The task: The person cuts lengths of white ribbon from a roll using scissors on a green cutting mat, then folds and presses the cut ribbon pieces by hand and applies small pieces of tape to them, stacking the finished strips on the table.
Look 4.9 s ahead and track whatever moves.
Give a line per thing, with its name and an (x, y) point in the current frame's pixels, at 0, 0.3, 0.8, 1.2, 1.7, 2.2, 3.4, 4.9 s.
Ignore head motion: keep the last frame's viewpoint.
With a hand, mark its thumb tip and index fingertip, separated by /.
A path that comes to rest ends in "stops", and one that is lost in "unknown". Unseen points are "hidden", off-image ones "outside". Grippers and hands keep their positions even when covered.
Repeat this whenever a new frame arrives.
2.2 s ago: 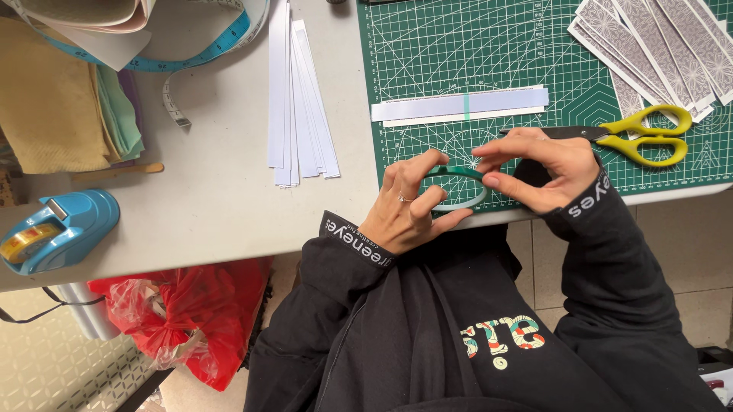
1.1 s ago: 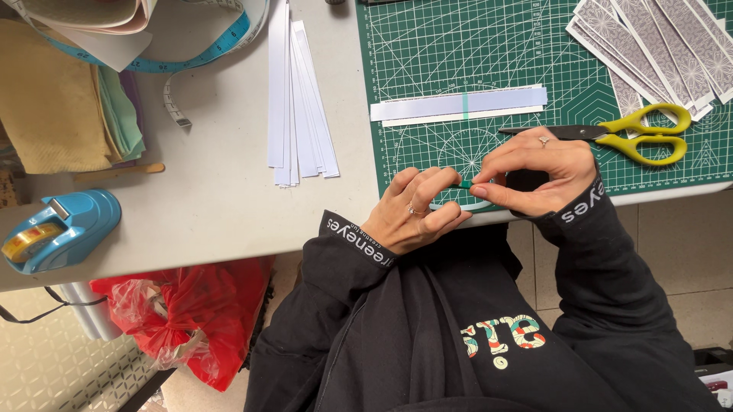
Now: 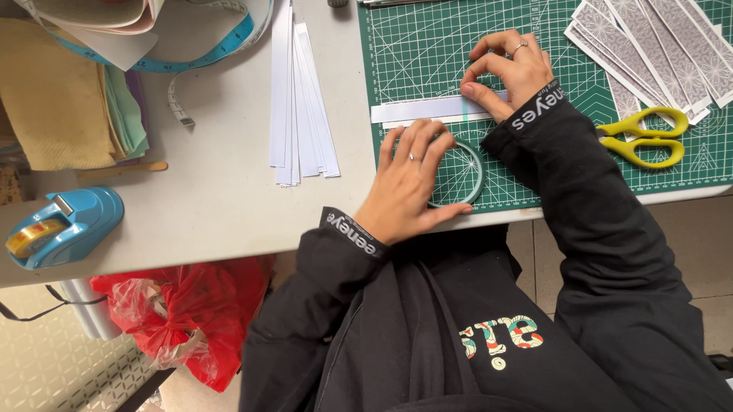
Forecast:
taped bundle of white strips: (458, 108) (457, 109) (454, 110) (453, 104) (452, 91) (449, 86) (455, 42) (462, 57)
left hand: (468, 200)/(448, 136) (453, 110)/(448, 83) (447, 104)/(444, 103) (446, 102)/(443, 100) (441, 91)/(439, 90) (441, 86)/(437, 86) (434, 60)/(439, 48) (442, 72)/(445, 66)
right hand: (464, 91)/(472, 86) (464, 91)/(470, 86) (462, 105)/(471, 81) (459, 103)/(469, 80) (454, 107)/(468, 62) (469, 88)/(464, 69) (478, 77)/(478, 69) (475, 72)/(479, 66)

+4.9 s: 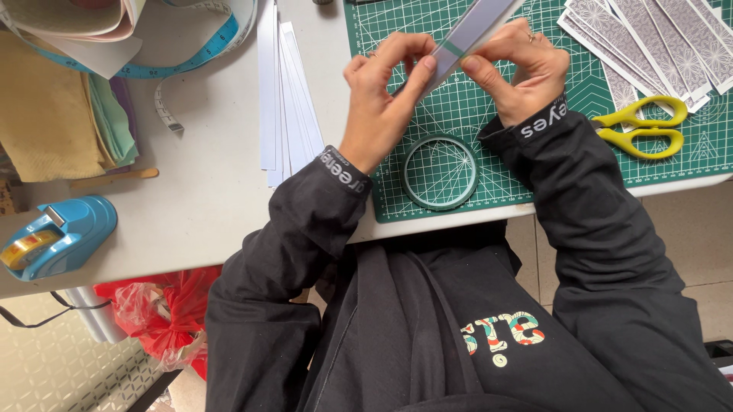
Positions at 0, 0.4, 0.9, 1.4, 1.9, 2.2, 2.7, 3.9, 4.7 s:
green tape roll: (440, 173) (440, 173) (440, 173) (462, 160) (468, 163) (473, 179) (462, 177) (432, 163) (432, 163)
taped bundle of white strips: (454, 49) (453, 64) (389, 92) (389, 97) stops
left hand: (434, 66)/(437, 59) (437, 77)/(432, 75) (394, 89)/(402, 75) (449, 156)/(439, 140) (453, 169)/(453, 150) (456, 185)/(461, 167) (445, 169)/(440, 158) (421, 108)/(434, 92) (430, 133)/(439, 125)
right hand: (468, 64)/(472, 57) (478, 52)/(477, 50) (489, 97)/(500, 85) (485, 147)/(501, 139) (491, 163)/(497, 150) (507, 180)/(506, 171) (518, 160)/(526, 156) (466, 106)/(473, 97) (465, 82)/(470, 75)

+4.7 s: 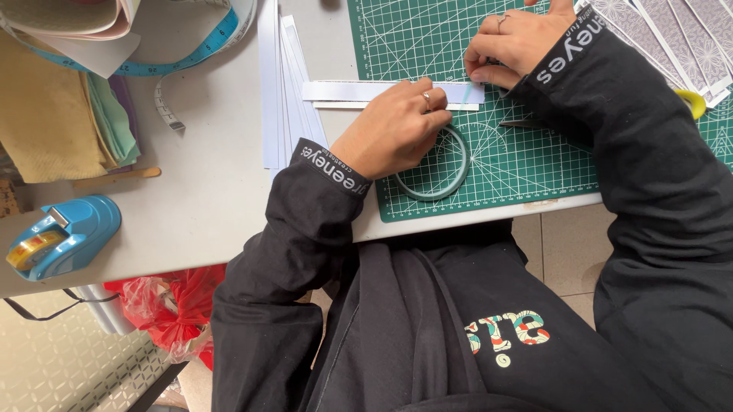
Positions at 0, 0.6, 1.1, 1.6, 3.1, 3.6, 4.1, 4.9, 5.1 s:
left hand: (435, 127)/(445, 120) (449, 132)/(455, 119) (450, 130)/(457, 118) (447, 126)/(457, 112) (444, 130)/(456, 110) (445, 130)/(455, 110) (447, 128)/(455, 108) (439, 107)/(451, 70) (435, 105)/(433, 71)
right hand: (472, 75)/(477, 67) (473, 82)/(479, 67) (474, 82)/(472, 51) (481, 71)/(485, 44) (475, 95)/(492, 60) (473, 92)/(494, 56) (473, 85)/(498, 50) (477, 72)/(506, 39) (474, 65)/(501, 35)

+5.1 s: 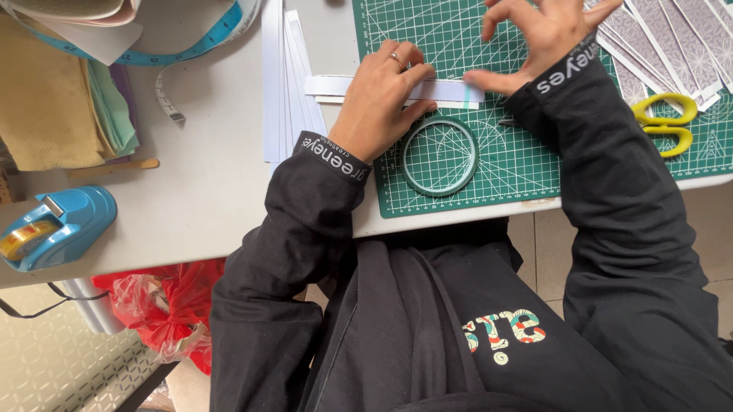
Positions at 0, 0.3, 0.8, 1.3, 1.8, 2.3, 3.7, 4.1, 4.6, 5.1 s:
green tape roll: (440, 156) (440, 156) (440, 156) (437, 164) (440, 180) (445, 156) stops
taped bundle of white strips: (395, 90) (398, 92) (394, 88) (405, 68) (412, 55) (400, 51) (404, 58) stops
yellow-green handled scissors: (607, 128) (607, 128) (607, 128) (607, 128) (607, 128) (603, 122) (576, 105) (584, 102) (600, 98) (614, 105)
left hand: (434, 106)/(432, 72) (435, 104)/(434, 78) (460, 95)/(461, 70) (466, 92)/(472, 60) (472, 75)/(473, 47) (461, 65)/(461, 49) (465, 74)/(478, 69) (464, 69)/(475, 51) (465, 71)/(471, 56) (469, 75)/(468, 69)
right hand: (472, 69)/(500, 39) (544, 65)/(555, 46) (502, 163)/(521, 144) (465, 156)/(479, 146) (461, 151)/(468, 149) (662, 148)/(659, 128) (608, 128)/(622, 88) (607, 120)/(626, 89) (604, 98)/(608, 84) (496, 83)/(496, 61)

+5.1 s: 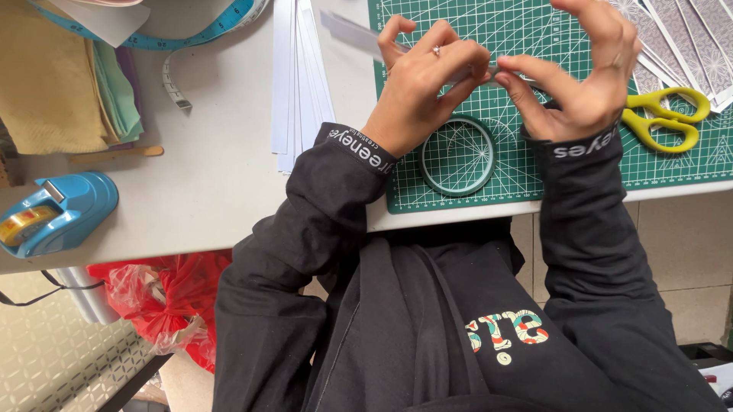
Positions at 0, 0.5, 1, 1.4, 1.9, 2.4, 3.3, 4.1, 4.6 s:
taped bundle of white strips: (415, 56) (426, 62) (426, 71) (431, 87) (427, 79) (445, 79) (503, 61) (503, 66) (498, 70)
left hand: (482, 75)/(481, 69) (484, 73)/(481, 53) (477, 70)/(478, 53) (489, 82)/(487, 72) (481, 78)/(480, 62) (479, 84)/(485, 58) (439, 71)/(439, 50) (418, 80)/(416, 61) (415, 82)/(417, 70)
right hand: (509, 85)/(510, 62) (518, 74)/(526, 56) (485, 104)/(497, 84) (510, 100)/(503, 101) (508, 104)/(536, 29) (511, 87)/(530, 54) (580, 37)/(590, 23) (571, 66)/(580, 42) (544, 70)/(547, 58)

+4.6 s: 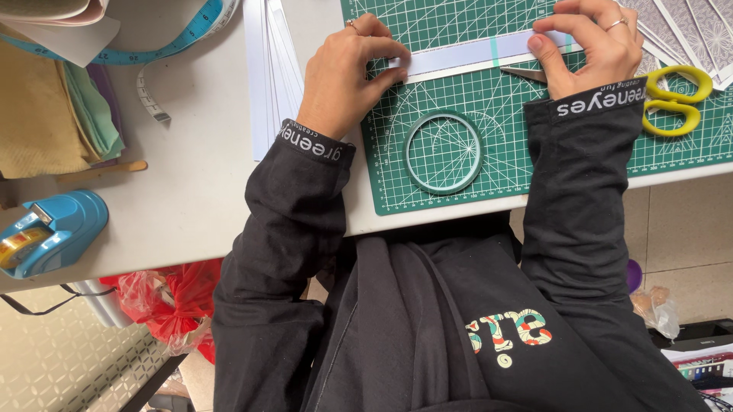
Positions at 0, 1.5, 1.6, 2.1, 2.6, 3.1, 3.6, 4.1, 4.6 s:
green tape roll: (442, 153) (456, 158) (455, 155) (461, 151) (447, 137) (437, 129) (446, 126) (444, 140) (450, 157)
left hand: (404, 71)/(404, 59) (439, 147)/(453, 121) (439, 142)/(451, 118) (436, 141)/(449, 120) (421, 115)/(427, 92) (406, 104)/(413, 76) (415, 116)/(417, 95) (435, 147)/(424, 99) (447, 165)/(442, 125)
right hand: (540, 49)/(542, 36) (488, 176)/(490, 136) (483, 172)/(490, 135) (483, 160)/(497, 139) (469, 170)/(487, 142) (460, 168)/(479, 145) (463, 152)/(484, 134) (468, 145)/(483, 125) (465, 164)/(475, 143)

